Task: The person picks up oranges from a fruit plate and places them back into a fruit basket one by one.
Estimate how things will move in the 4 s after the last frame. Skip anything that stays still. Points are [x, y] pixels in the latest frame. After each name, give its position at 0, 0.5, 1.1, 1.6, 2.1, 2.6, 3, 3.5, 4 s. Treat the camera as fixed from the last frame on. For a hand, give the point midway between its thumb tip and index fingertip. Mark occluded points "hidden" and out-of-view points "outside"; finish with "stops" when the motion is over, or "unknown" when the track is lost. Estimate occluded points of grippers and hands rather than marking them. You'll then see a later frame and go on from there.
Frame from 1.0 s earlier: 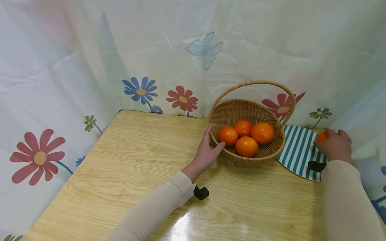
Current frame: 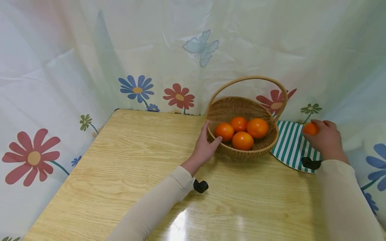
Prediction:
orange: [311, 130] [306, 127] [299, 126] [291, 123] [269, 124] [246, 130] [235, 133] [227, 135] [227, 136]
right hand: [318, 127] [312, 124] [304, 121] [296, 120] [274, 121] [251, 128] [240, 133] [239, 132] [242, 133]

